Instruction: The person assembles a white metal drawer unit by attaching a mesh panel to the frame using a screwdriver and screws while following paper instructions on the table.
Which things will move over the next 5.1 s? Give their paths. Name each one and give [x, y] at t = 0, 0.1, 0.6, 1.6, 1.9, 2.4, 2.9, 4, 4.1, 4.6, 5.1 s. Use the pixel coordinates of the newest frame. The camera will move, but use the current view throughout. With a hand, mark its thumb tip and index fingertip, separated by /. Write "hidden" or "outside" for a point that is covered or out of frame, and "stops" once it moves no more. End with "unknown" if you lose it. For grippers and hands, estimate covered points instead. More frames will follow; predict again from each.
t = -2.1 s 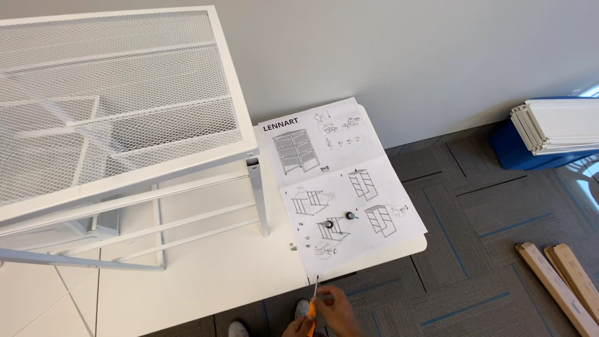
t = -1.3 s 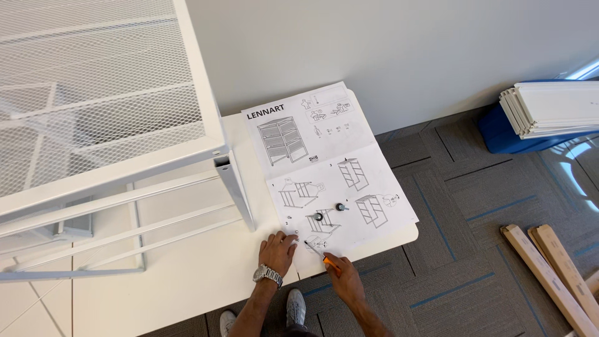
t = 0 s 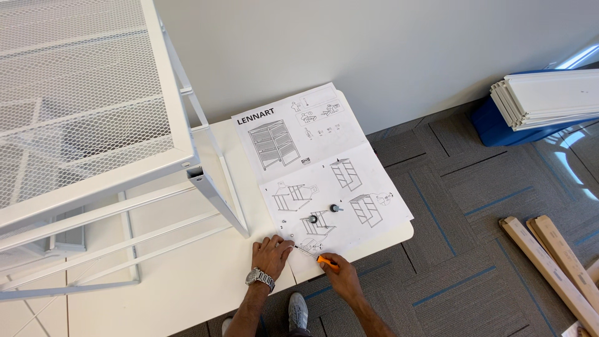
orange-handled screwdriver: [318, 257] [319, 257] [313, 256] [258, 262] [258, 258] [263, 255] [249, 245] [224, 275] [222, 275] [211, 283] [217, 277]
small metal screw: [295, 246] [296, 245] [290, 231] [228, 205] [228, 199] [234, 197] [215, 186] [180, 205] [179, 207] [162, 215] [168, 213]
left hand: [290, 247]/[293, 244] [289, 247]/[293, 241] [250, 262]/[249, 244] [139, 216]/[125, 188] [163, 215]/[140, 188] [187, 194]/[166, 185] [180, 195]/[162, 180] [165, 199]/[156, 178] [167, 200]/[157, 179] [162, 196]/[154, 179] [168, 192]/[156, 178]
right hand: [321, 263]/[320, 256] [321, 263]/[321, 254] [317, 261]/[314, 255] [262, 278]/[264, 255] [256, 273]/[259, 255] [262, 269]/[266, 251] [249, 263]/[256, 243] [234, 297]/[230, 273] [239, 300]/[223, 278] [216, 305]/[225, 291] [233, 301]/[221, 298]

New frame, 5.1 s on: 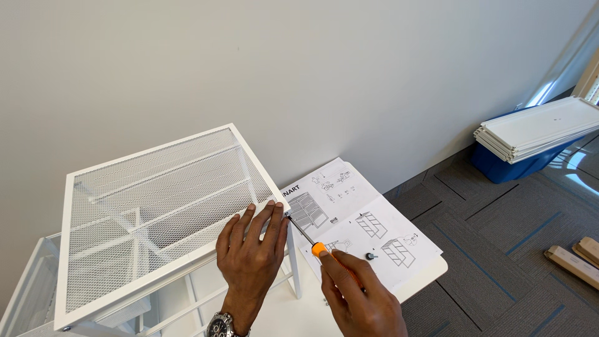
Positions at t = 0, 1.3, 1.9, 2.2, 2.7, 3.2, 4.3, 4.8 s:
left hand: [283, 213]/[278, 205] [255, 233]/[268, 214] [247, 240]/[266, 216] [247, 238]/[267, 215] [247, 240]/[266, 216] [248, 239]/[266, 215] [251, 240]/[266, 215] [235, 230]/[264, 214]
right hand: [327, 264]/[324, 255] [328, 295]/[324, 277] [331, 269]/[331, 256] [324, 289]/[330, 272] [329, 268]/[334, 263] [330, 271]/[326, 268] [317, 271]/[324, 258] [326, 267]/[328, 248]

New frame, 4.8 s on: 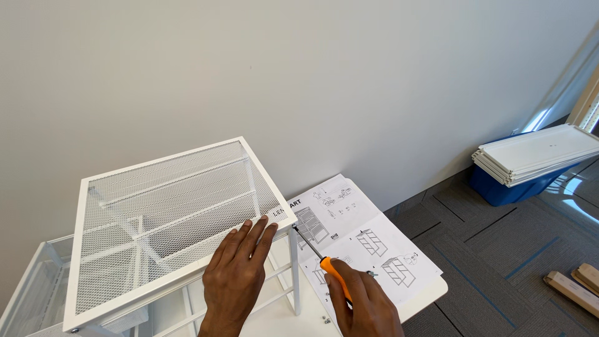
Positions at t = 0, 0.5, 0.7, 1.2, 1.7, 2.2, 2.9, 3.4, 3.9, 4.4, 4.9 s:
right hand: [331, 280]/[333, 261] [330, 278]/[335, 263] [334, 276]/[333, 262] [334, 275]/[338, 263] [338, 276]/[334, 275] [321, 283]/[332, 268] [327, 289]/[337, 267] [337, 271]/[344, 263] [329, 285]/[334, 263] [336, 270]/[332, 256] [332, 271]/[338, 255]

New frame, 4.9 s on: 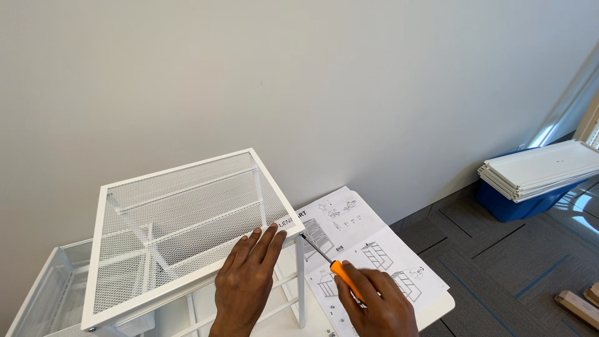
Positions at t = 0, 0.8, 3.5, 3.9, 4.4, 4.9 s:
left hand: [252, 249]/[280, 232] [258, 246]/[279, 231] [263, 244]/[280, 231] [264, 244]/[280, 232] [263, 244]/[280, 232] [260, 247]/[280, 232]

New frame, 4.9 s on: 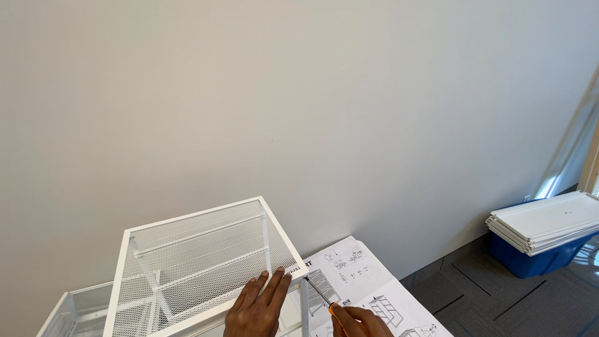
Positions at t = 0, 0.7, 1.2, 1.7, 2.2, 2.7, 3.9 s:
orange-handled screwdriver: [333, 307] [338, 309] [332, 307] [338, 306] [335, 309] [335, 306] [390, 326]
left hand: [267, 289]/[286, 274] [266, 290]/[288, 274] [264, 290]/[287, 274] [262, 291]/[288, 275] [264, 290]/[287, 275] [264, 290]/[287, 275] [263, 301]/[289, 277]
right hand: [339, 310]/[335, 303] [345, 307]/[346, 302] [337, 308]/[334, 304] [344, 303]/[342, 301] [346, 306]/[336, 299] [342, 312]/[339, 299] [395, 334]/[394, 331]

